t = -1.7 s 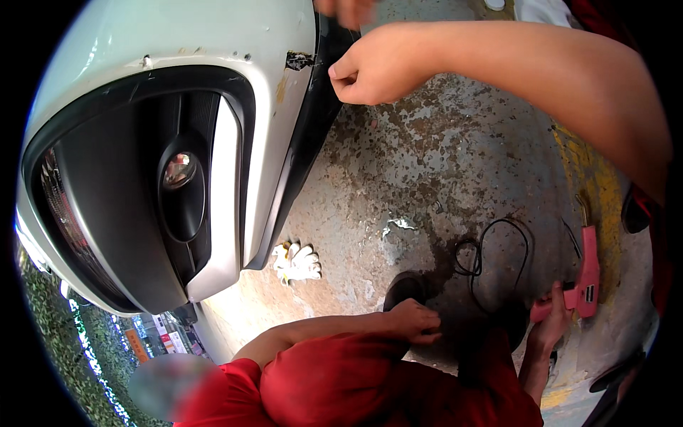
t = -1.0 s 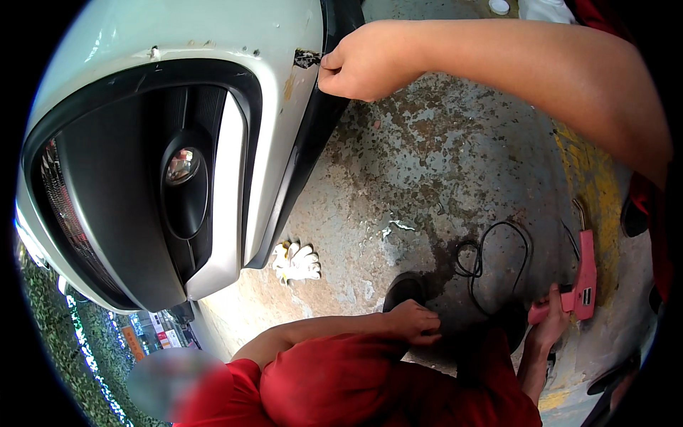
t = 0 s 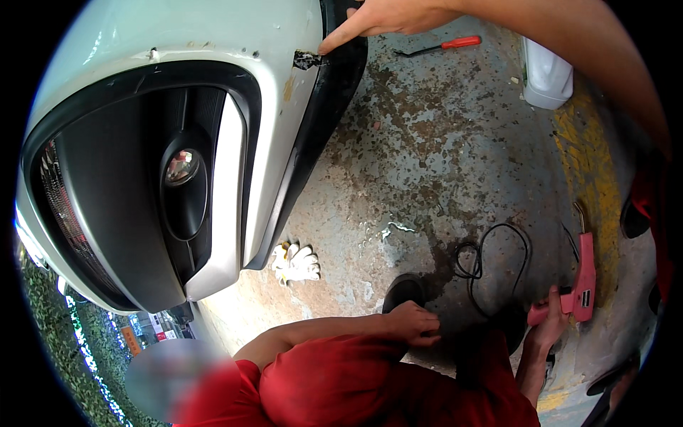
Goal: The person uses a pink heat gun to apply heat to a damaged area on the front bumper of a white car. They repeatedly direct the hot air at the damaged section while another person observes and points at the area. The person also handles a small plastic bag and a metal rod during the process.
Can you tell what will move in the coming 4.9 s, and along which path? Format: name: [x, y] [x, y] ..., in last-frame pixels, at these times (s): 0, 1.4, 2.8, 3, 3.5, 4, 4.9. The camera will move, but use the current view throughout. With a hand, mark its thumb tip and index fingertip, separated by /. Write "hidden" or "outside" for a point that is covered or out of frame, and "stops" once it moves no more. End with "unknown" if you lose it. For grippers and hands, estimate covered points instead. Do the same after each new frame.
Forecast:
pink heat gun (plastic welder): [583, 290] [584, 291] [567, 262] [570, 236] [577, 254] [548, 311] outside
left hand: [436, 336]/[426, 331] [316, 127]/[304, 98] [327, 357]/[353, 370] [282, 359]/[304, 376] [282, 346]/[296, 360] [263, 331]/[261, 321] [408, 367]/[405, 354]
right hand: [557, 288]/[554, 294] [558, 284]/[553, 295] [538, 272]/[538, 277] [541, 249]/[541, 257] [550, 254]/[550, 263] [523, 315]/[519, 320] outside

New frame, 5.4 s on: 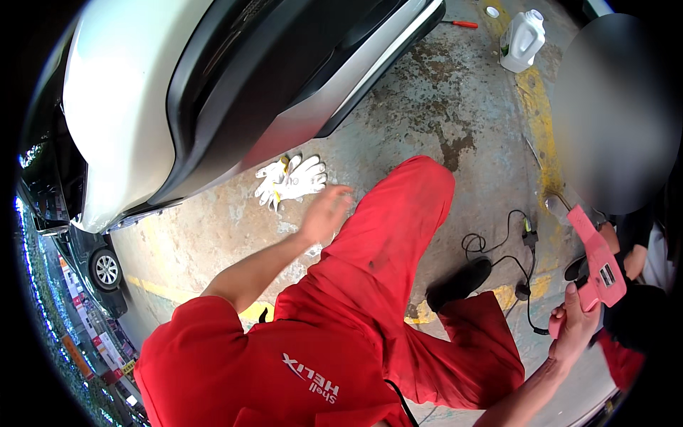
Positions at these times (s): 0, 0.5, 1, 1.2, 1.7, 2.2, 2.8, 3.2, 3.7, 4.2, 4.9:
pink heat gun (plastic welder): [600, 267] [577, 256] [589, 249] [596, 247] [596, 252] [625, 233] [619, 215] [621, 209] [610, 179] [598, 152] [588, 148]
white work glove with yellow cuff: [286, 181] [272, 171] [442, 136] [499, 130] [552, 142] [453, 152] [306, 169] stops
left hand: [346, 204]/[346, 190] [290, 182]/[283, 181] [421, 129]/[414, 140] [480, 112]/[477, 124] [539, 155]/[536, 143] [458, 152]/[454, 146] [353, 199]/[348, 179] [506, 213]/[510, 194] [532, 168]/[531, 149] unknown
right hand: [573, 284]/[579, 284] [552, 278]/[563, 273] [559, 270]/[568, 267] [563, 269]/[569, 266] [565, 273]/[567, 273] [604, 239]/[598, 246] [601, 221]/[597, 227] [603, 217]/[600, 223] [593, 187]/[593, 192] [581, 157]/[581, 160] [570, 155]/[569, 159]

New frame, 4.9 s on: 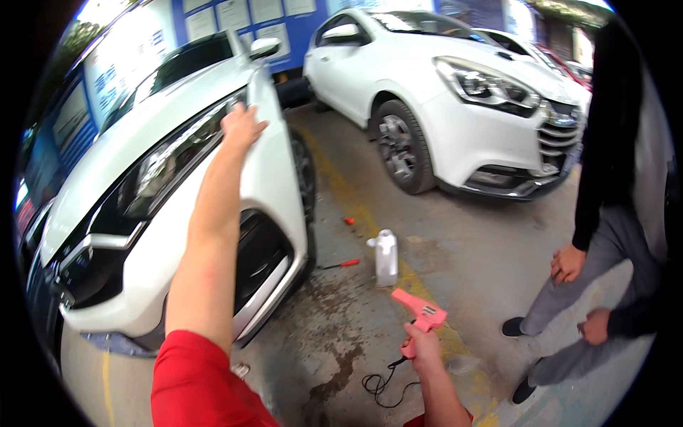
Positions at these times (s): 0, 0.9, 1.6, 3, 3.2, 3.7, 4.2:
left hand: [265, 124]/[252, 110] [264, 121]/[254, 108] [244, 104]/[248, 103] [247, 103]/[247, 100] stops

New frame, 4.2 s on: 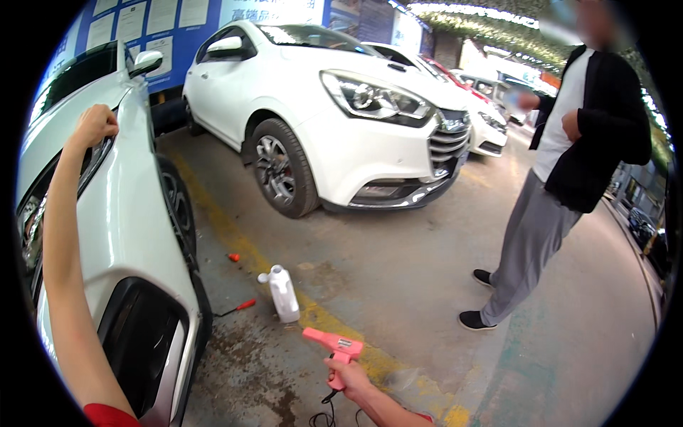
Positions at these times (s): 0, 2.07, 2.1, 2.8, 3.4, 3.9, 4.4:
pink heat gun (plastic welder): [338, 345] [353, 337] [354, 337] [353, 337] [370, 330] [387, 326] [381, 320]
left hand: [112, 130]/[111, 127] [109, 132]/[114, 131] [109, 132]/[114, 131] [108, 136]/[115, 132] [105, 135]/[112, 130] [100, 124]/[106, 109] unknown
right hand: [326, 360]/[331, 363] [345, 350]/[349, 350] [345, 350]/[350, 350] [345, 349]/[350, 350] [360, 339]/[361, 346] [374, 337]/[374, 342] [366, 333]/[367, 337]

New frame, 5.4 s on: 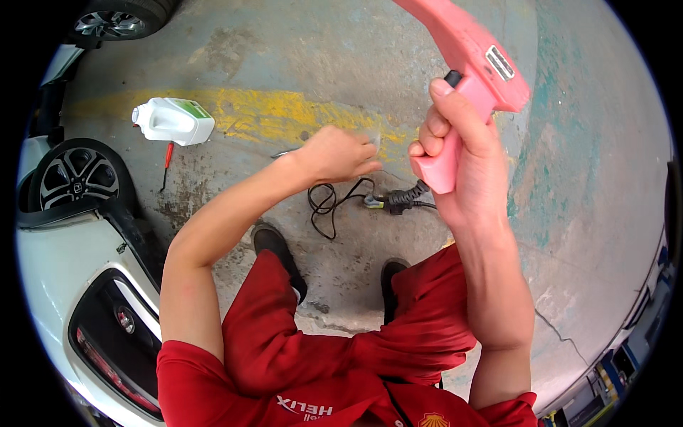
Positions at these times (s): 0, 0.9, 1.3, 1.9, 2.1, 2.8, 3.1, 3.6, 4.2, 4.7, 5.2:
pink heat gun (plastic welder): [480, 62] [426, 56] [398, 57] [409, 56] [417, 54] [413, 53] [414, 54] [410, 55] [401, 57] [400, 57] [408, 56]
small clear plastic bag: [369, 140] [359, 142] [350, 139] [334, 107] [329, 111] [344, 115] [349, 111] [355, 114] [351, 115] [359, 111] [353, 107]
left hand: [374, 168]/[361, 155] [358, 157]/[360, 155] [357, 150]/[356, 149] [347, 118]/[344, 115] [337, 111]/[335, 110] [347, 122]/[345, 117] [355, 118]/[351, 115] [353, 129]/[358, 117] [348, 122]/[340, 124] [358, 118]/[353, 114] [355, 110]/[350, 107]
right hand: [438, 84]/[442, 109] [420, 95]/[408, 95] [394, 98]/[385, 100] [399, 100]/[396, 105] [405, 97]/[406, 107] [401, 100]/[404, 113] [403, 100]/[403, 109] [399, 99]/[399, 105] [393, 96]/[400, 117] [389, 98]/[396, 115] [396, 98]/[404, 120]

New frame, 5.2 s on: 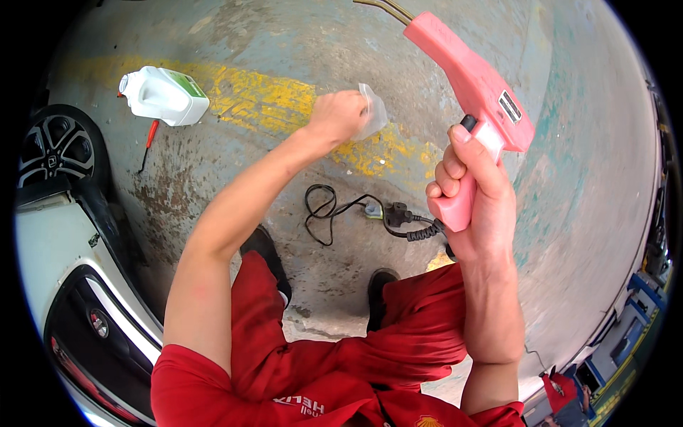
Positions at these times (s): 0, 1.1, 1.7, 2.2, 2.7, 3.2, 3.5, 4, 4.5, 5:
pink heat gun (plastic welder): [483, 91] [479, 86] [474, 83] [472, 80] [436, 77] [406, 80] [399, 88] [423, 114] [438, 116] [438, 120]
small metal wire staple: hidden hidden hidden [357, 105] [364, 125] [354, 141] [354, 161] [378, 169] [383, 169] [385, 172]
left hand: [370, 115]/[365, 111] [355, 112]/[349, 114] [356, 120]/[353, 114] [353, 104]/[353, 105] [347, 125]/[357, 130] [339, 141]/[348, 150] [343, 160]/[346, 165] [366, 170]/[369, 169] [367, 174]/[367, 168] [370, 175]/[374, 168]
right hand: [462, 130]/[462, 154] [458, 123]/[454, 138] [454, 120]/[456, 141] [430, 116]/[440, 121] [389, 124]/[401, 114] [366, 140]/[372, 129] [367, 151]/[371, 144] [389, 173]/[395, 163] [397, 176]/[403, 167] [398, 176]/[403, 160]

